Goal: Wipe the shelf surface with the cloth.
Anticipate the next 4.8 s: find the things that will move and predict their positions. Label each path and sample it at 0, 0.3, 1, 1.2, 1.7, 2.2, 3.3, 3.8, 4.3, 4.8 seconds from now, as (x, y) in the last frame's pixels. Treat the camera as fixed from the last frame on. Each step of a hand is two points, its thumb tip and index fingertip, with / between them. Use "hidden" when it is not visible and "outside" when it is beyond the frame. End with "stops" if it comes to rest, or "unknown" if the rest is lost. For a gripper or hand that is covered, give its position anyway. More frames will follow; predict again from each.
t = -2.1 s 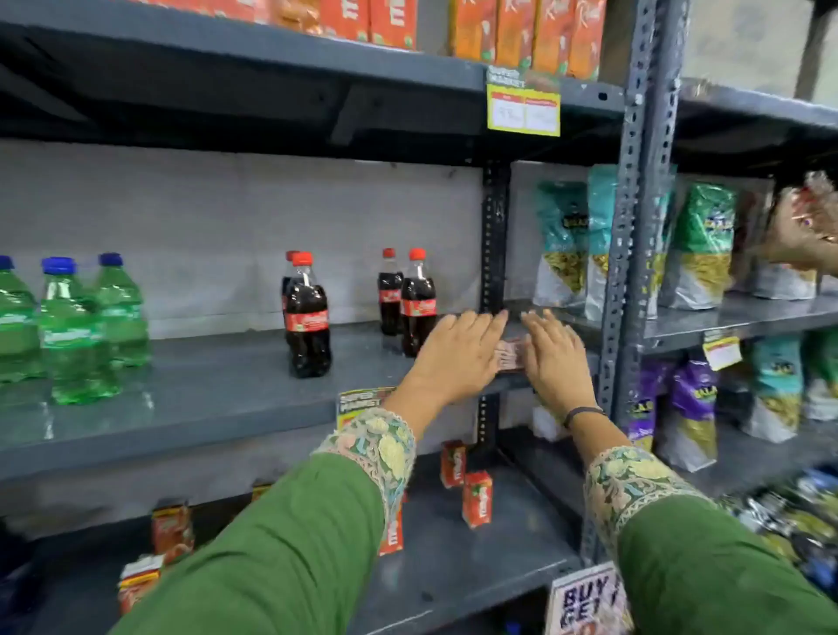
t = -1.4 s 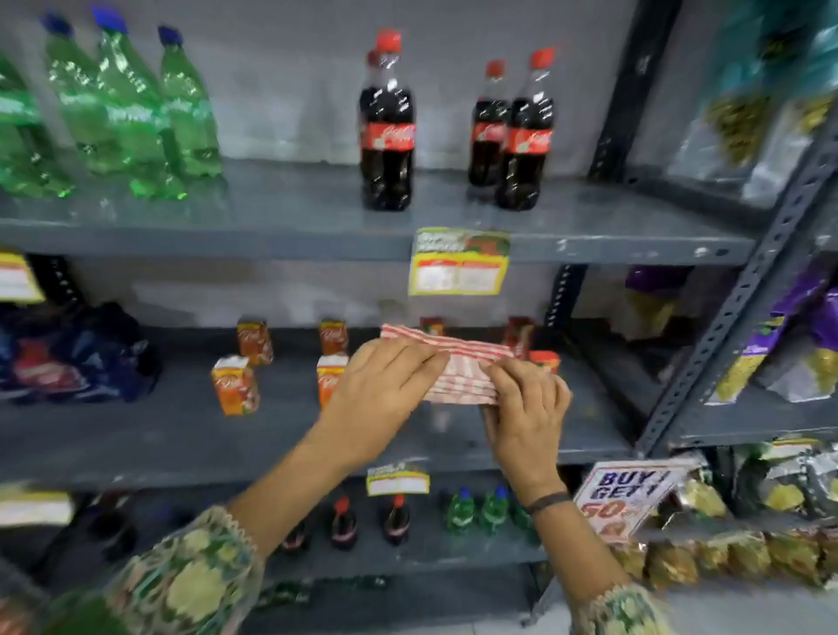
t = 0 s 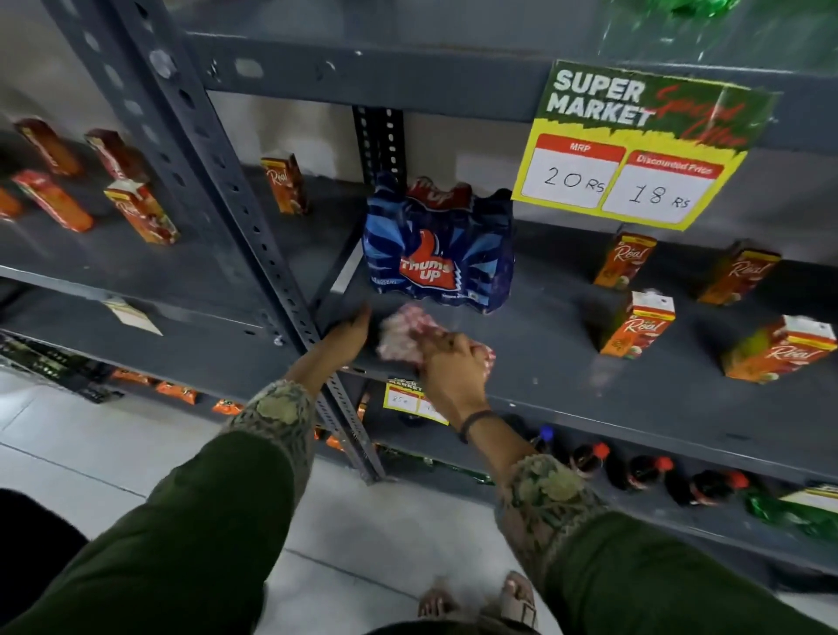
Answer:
red and white checkered cloth: (422, 338) (525, 347) (446, 358) (515, 368) (672, 432) (699, 445) (730, 457) (658, 430) (721, 444) outside
left hand: (381, 312)/(363, 317) (372, 310)/(352, 324) (385, 339)/(369, 314) (389, 345)/(368, 316) (455, 369)/(435, 332) (562, 389)/(531, 350) (560, 387)/(535, 350) (561, 387)/(535, 350) (581, 398)/(553, 360) (821, 455)/(779, 410)
right hand: (432, 363)/(420, 326) (533, 386)/(531, 341) (463, 381)/(445, 344) (531, 401)/(525, 364) (693, 476)/(675, 437) (741, 483)/(721, 413) (760, 496)/(710, 444) (672, 464)/(631, 412) (758, 480)/(712, 430) outside

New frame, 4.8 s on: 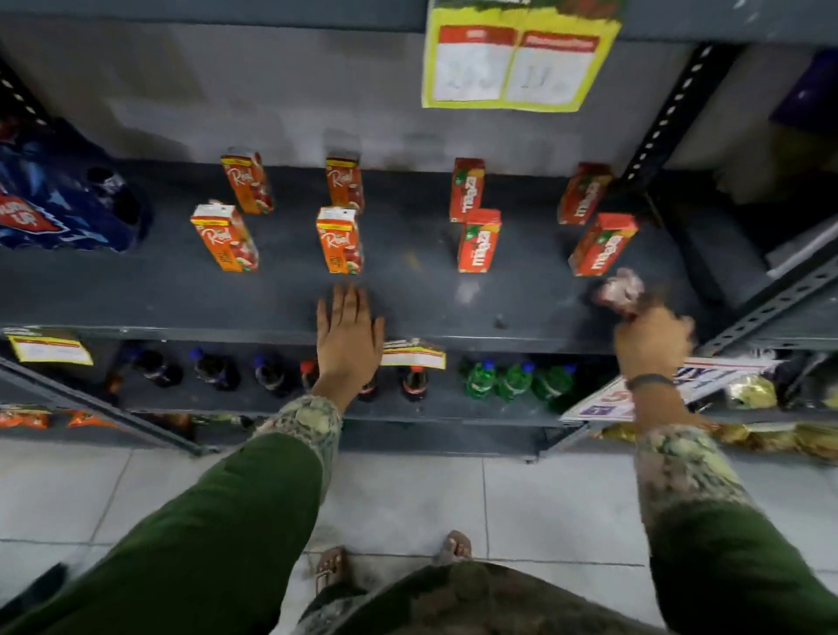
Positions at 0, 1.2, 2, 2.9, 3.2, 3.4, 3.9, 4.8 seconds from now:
red and white checkered cloth: (626, 295) (565, 308) (711, 207) (642, 277) (642, 304) (551, 330) (531, 321) (515, 236)
left hand: (375, 318)/(356, 289) (446, 316)/(426, 283) (497, 321)/(470, 287) (499, 319)/(475, 286) (499, 319)/(475, 287) (497, 321)/(473, 287) (438, 314)/(409, 285) (434, 316)/(409, 285)
right hand: (630, 332)/(641, 326) (571, 341)/(556, 304) (720, 245)/(734, 201) (659, 301)/(658, 286) (630, 324)/(638, 307) (552, 344)/(551, 326) (538, 350)/(526, 311) (512, 247)/(507, 236)

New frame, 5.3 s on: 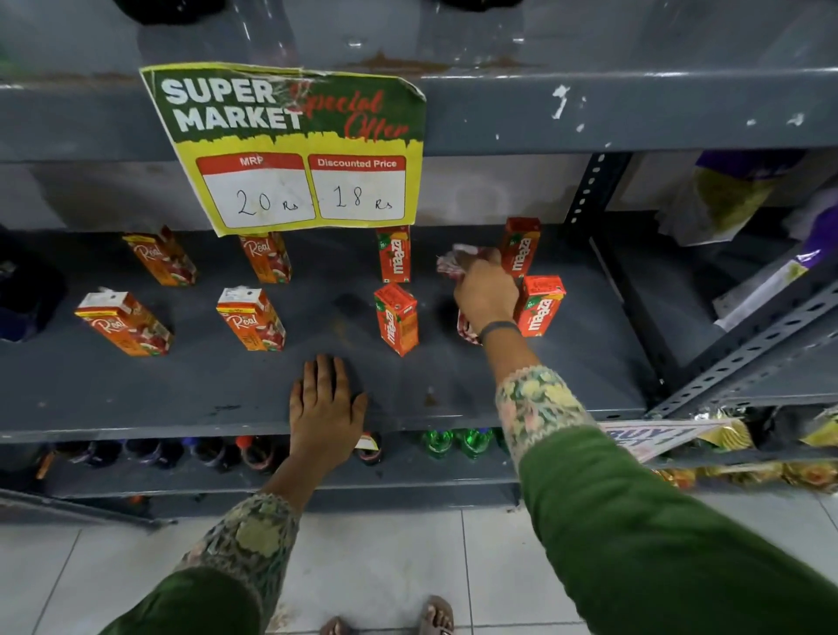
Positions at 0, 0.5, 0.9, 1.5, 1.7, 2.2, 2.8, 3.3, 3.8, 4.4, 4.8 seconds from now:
red and white checkered cloth: (461, 268) (470, 400) (493, 387) (453, 400) (552, 373) (330, 393) (334, 354) (432, 384) (338, 377) (130, 338) (203, 312)
left hand: (361, 391)/(334, 356) (389, 358)/(355, 300) (419, 341)/(392, 312) (432, 334)/(387, 308) (404, 332)/(370, 315) (217, 406)/(189, 377) (215, 411)/(189, 373) (214, 409)/(187, 371) (86, 413)/(61, 379) (46, 412)/(25, 375) (44, 411)/(29, 372)
right hand: (469, 282)/(469, 265) (471, 419)/(454, 377) (494, 415)/(483, 365) (457, 425)/(443, 369) (553, 408)/(566, 359) (344, 409)/(331, 363) (328, 372)/(314, 327) (423, 412)/(435, 367) (345, 406)/(343, 365) (137, 348)/(149, 318) (192, 327)/(208, 319)

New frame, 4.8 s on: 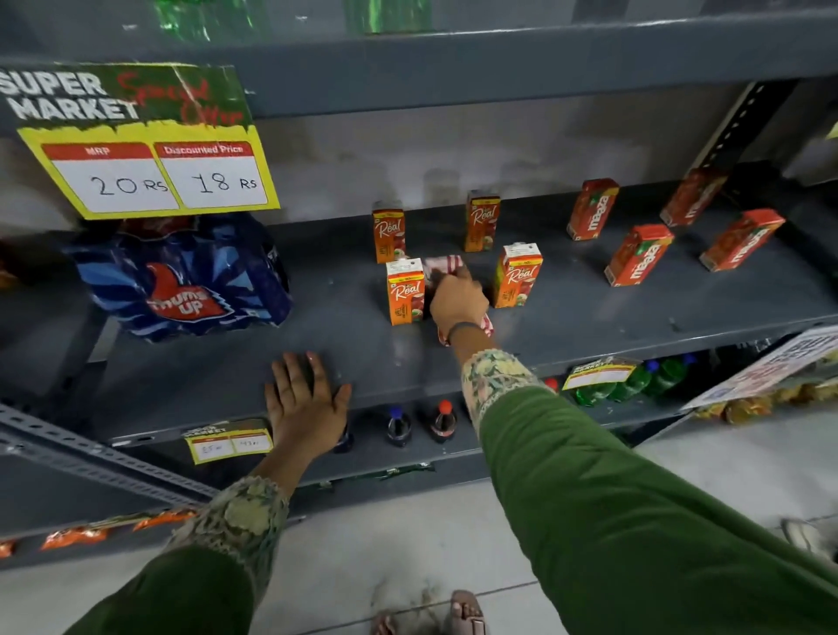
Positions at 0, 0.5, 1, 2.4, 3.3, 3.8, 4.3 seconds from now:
red and white checkered cloth: (449, 278) (457, 290) (468, 350) (327, 284) (337, 314) (341, 362) (184, 412)
left hand: (342, 380)/(308, 350) (344, 380)/(309, 349) (344, 380)/(307, 348) (223, 395)/(193, 364) (218, 395)/(193, 365) (103, 411)/(108, 398) (76, 378)/(85, 363)
right hand: (448, 291)/(446, 286) (467, 305)/(464, 298) (479, 356)/(468, 341) (336, 307)/(333, 276) (320, 332)/(317, 287) (319, 375)/(345, 327) (177, 426)/(134, 411)

